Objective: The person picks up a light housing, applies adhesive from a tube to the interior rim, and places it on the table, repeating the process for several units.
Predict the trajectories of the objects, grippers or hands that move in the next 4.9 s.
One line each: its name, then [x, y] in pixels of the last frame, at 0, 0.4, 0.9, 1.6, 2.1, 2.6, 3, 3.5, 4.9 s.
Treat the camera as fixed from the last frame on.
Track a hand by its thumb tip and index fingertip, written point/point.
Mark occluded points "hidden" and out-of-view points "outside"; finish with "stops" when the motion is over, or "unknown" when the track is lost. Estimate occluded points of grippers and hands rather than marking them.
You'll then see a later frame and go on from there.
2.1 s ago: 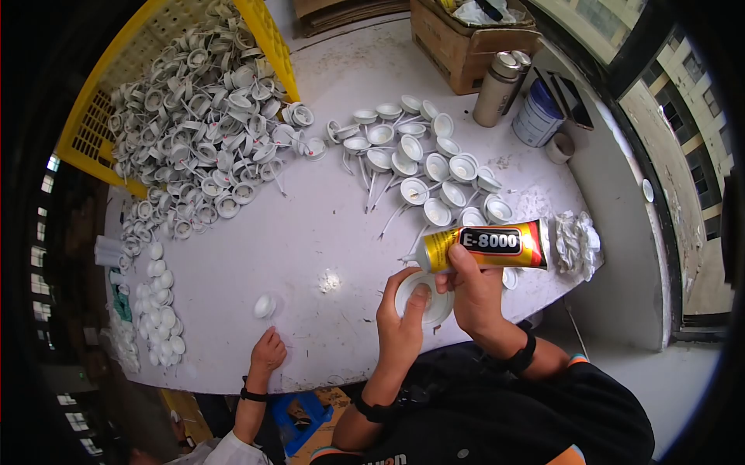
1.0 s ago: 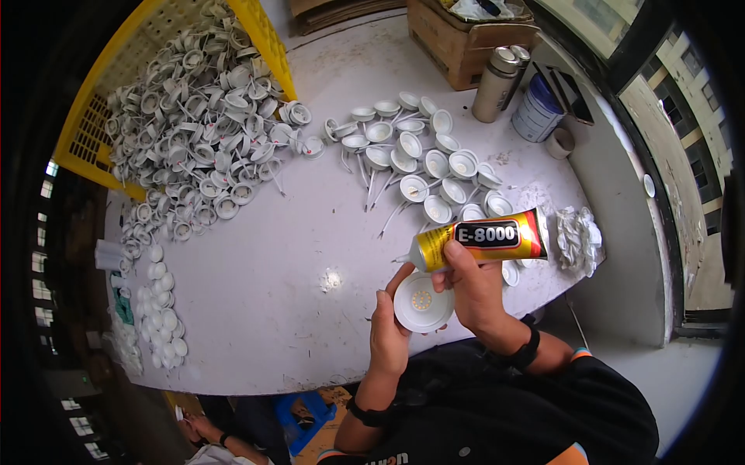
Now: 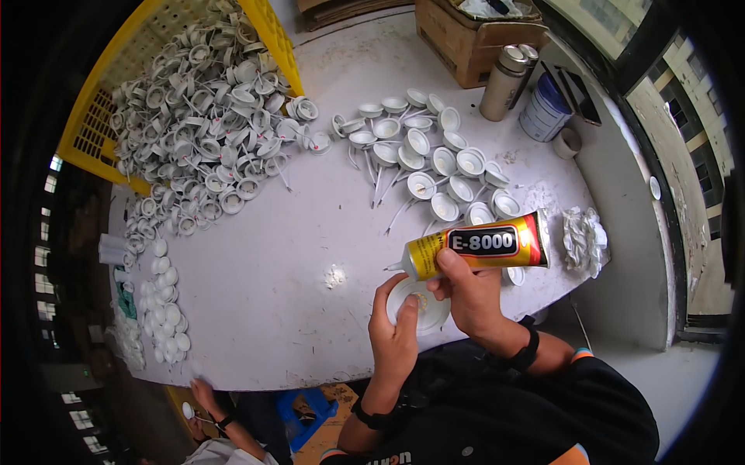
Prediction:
E-8000 adhesive tube: [477, 246] [479, 248] [482, 242] [500, 274] [480, 287] [478, 291] [476, 300] [486, 313] [459, 301]
white LED light housing: [418, 305] [420, 307] [421, 307] [401, 313] [399, 319] [401, 321] stops
left hand: [410, 300]/[405, 278] [409, 303]/[405, 280] [385, 303]/[402, 274] [359, 309]/[396, 282] [356, 321]/[391, 285] [357, 323]/[391, 286] [359, 325]/[393, 290] [356, 324]/[392, 292] [362, 316]/[402, 291]
right hand: [443, 253]/[433, 249] [446, 253]/[437, 251] [451, 247]/[441, 244] [450, 287]/[451, 262] [424, 301]/[426, 279] [422, 303]/[424, 279] [421, 311]/[421, 285] [424, 306]/[425, 287] [398, 322]/[402, 300]

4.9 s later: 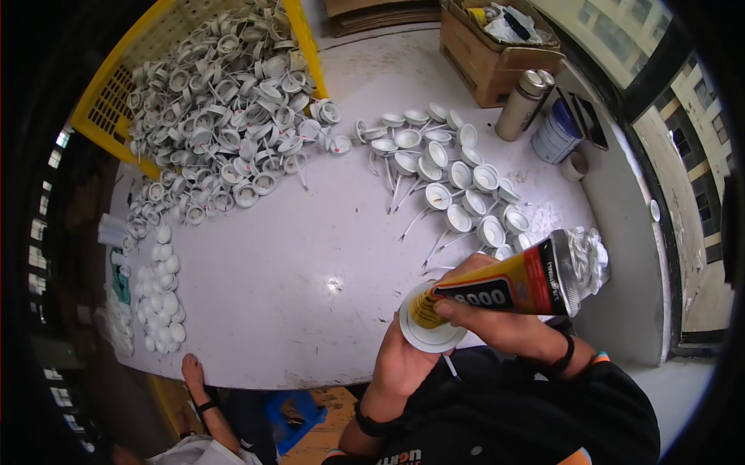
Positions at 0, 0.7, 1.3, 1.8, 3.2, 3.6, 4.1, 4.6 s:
E-8000 adhesive tube: [495, 291] [501, 262] [502, 247] [450, 252] [534, 248] [598, 258] [566, 257] [540, 289]
white LED light housing: [432, 319] [435, 317] [279, 333] [226, 319] [172, 402] stops
white LED light housing: hidden hidden [452, 296] [452, 296] [452, 296] [457, 286] [424, 298] [433, 330]
left hand: [392, 309]/[429, 287] [395, 312]/[428, 289] [304, 317]/[341, 295] [261, 314]/[262, 316] [320, 298]/[319, 292] [465, 286]/[448, 275] [414, 293]/[425, 294] [368, 328]/[433, 315]
right hand: [438, 310]/[442, 290] [445, 285]/[453, 272] [470, 266]/[468, 254] [426, 264]/[431, 262] [525, 256]/[508, 253] [588, 260]/[574, 253] [546, 267]/[536, 257] [496, 311]/[496, 286]

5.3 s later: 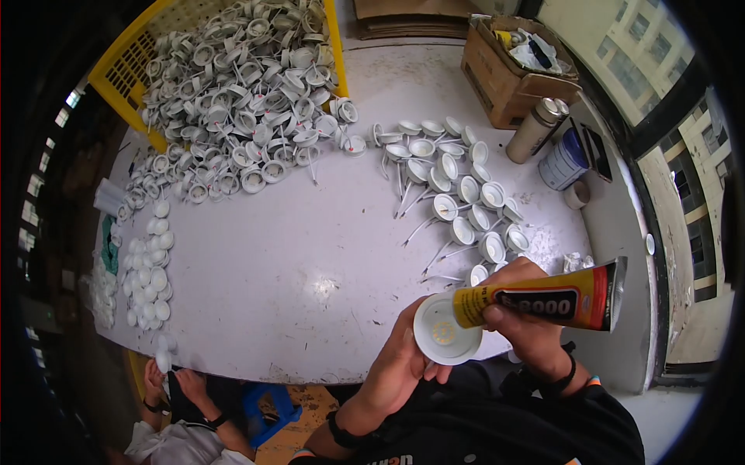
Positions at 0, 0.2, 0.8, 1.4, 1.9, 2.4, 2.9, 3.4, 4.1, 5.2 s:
E-8000 adhesive tube: [539, 301] [538, 300] [536, 304] [537, 327] [522, 308] [561, 266] [562, 245] [561, 224] [558, 239] [550, 282]
white LED light housing: [448, 329] [445, 329] [451, 333] [435, 331] [441, 329] [331, 294] [292, 292] [266, 290] stops
white LED light housing: [445, 207] [445, 207] [445, 207] [445, 207] [445, 207] [445, 207] [445, 207] [445, 208] [407, 237] [447, 312]
left hand: [406, 323]/[439, 303] [405, 325]/[429, 303] [412, 327]/[436, 303] [403, 333]/[416, 302] [402, 330]/[426, 303] [315, 294]/[331, 292] [279, 268]/[263, 263] [440, 202]/[427, 210] [397, 233]/[395, 229] [406, 301]/[440, 284]
right hand: [484, 314]/[490, 288] [484, 312]/[490, 287] [480, 313]/[487, 290] [497, 328]/[496, 304] [463, 330]/[465, 311] [527, 275]/[525, 261] [535, 248]/[532, 242] [537, 224]/[536, 224] [532, 243]/[529, 237] [497, 289]/[501, 264]

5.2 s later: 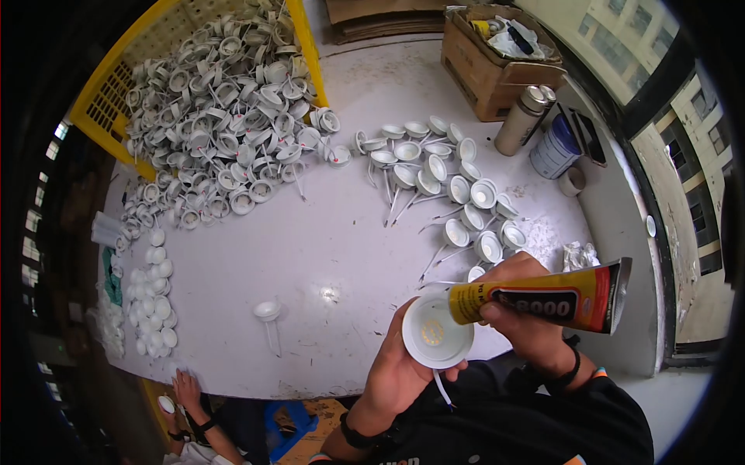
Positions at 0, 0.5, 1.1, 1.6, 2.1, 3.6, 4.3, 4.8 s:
E-8000 adhesive tube: [539, 300] [531, 300] [530, 315] [533, 323] [527, 280] [587, 245] [545, 299] [529, 311]
white LED light housing: [436, 331] [441, 333] [437, 329] [432, 326] [414, 315] [295, 316] stops
white LED light housing: [476, 274] [476, 274] [476, 274] [476, 274] hidden [464, 274] [440, 330] [437, 339]
left hand: [393, 324]/[429, 302] [398, 329]/[434, 306] [399, 326]/[431, 304] [390, 326]/[420, 302] [371, 312]/[413, 298] [459, 278]/[449, 273] [396, 321]/[441, 310] [399, 331]/[436, 313]
right hand: [482, 312]/[486, 284] [475, 311]/[478, 287] [472, 311]/[475, 295] [481, 349]/[479, 326] [472, 294]/[478, 273] [565, 245]/[562, 235] [491, 311]/[495, 288] [473, 321]/[476, 299]

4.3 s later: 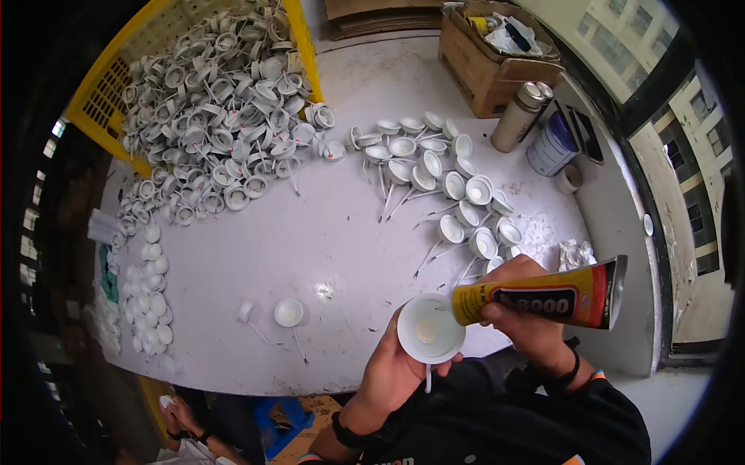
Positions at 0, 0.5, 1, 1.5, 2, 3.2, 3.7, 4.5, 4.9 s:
E-8000 adhesive tube: [539, 298] [522, 309] [520, 318] [526, 333] [501, 305] [581, 259] [586, 265] [542, 322] [535, 326]
white LED light housing: [431, 328] [433, 336] [439, 334] [417, 332] [424, 329] [250, 324] stops
white LED light housing: [469, 297] [469, 297] [469, 297] [469, 297] [469, 297] [469, 297] [458, 297] [446, 342] [448, 350]
left hand: [387, 318]/[433, 307] [390, 328]/[428, 311] [396, 325]/[435, 307] [372, 328]/[408, 305] [383, 319]/[428, 306] [445, 298]/[438, 302] [452, 297]/[443, 299] [402, 332]/[433, 314] [402, 340]/[436, 318]
right hand: [483, 309]/[488, 286] [465, 319]/[468, 296] [461, 336]/[458, 320] [482, 341]/[472, 317] [444, 315]/[445, 297] [560, 264]/[551, 257] [565, 271]/[557, 263] [487, 334]/[492, 308] [480, 337]/[484, 314]

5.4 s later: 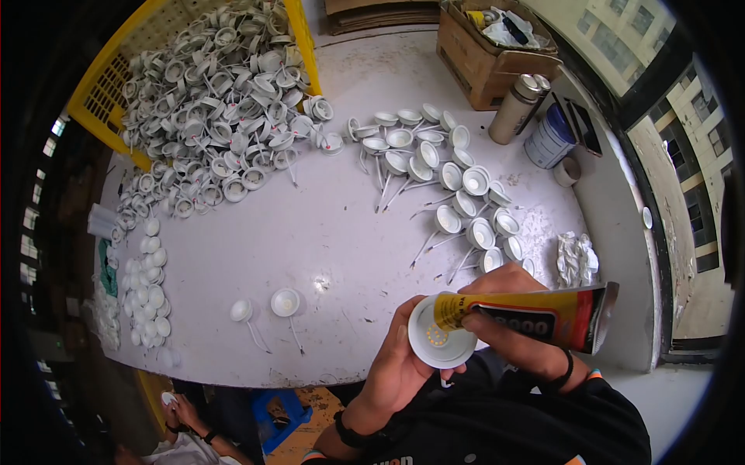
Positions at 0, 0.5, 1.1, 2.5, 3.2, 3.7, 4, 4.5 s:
E-8000 adhesive tube: [525, 316] [526, 330] [516, 304] [562, 230] [571, 213] [548, 256] [542, 274] [528, 289]
white LED light housing: [442, 331] [427, 330] [423, 322] [242, 309] stops
white LED light housing: [448, 220] [448, 220] [448, 220] [448, 220] [418, 236] [411, 294] [422, 314] [432, 322]
left hand: [396, 324]/[432, 303] [382, 324]/[413, 302] [386, 312]/[414, 293] [309, 281]/[314, 277] [418, 240]/[422, 243] [376, 293]/[406, 282] [375, 310]/[411, 290] [395, 314]/[420, 295]
right hand: [470, 326]/[467, 308] [482, 323]/[481, 295] [456, 334]/[456, 312] [536, 233]/[532, 227] [548, 215]/[543, 214] [511, 269]/[511, 250] [498, 290]/[499, 268] [473, 302]/[478, 274]

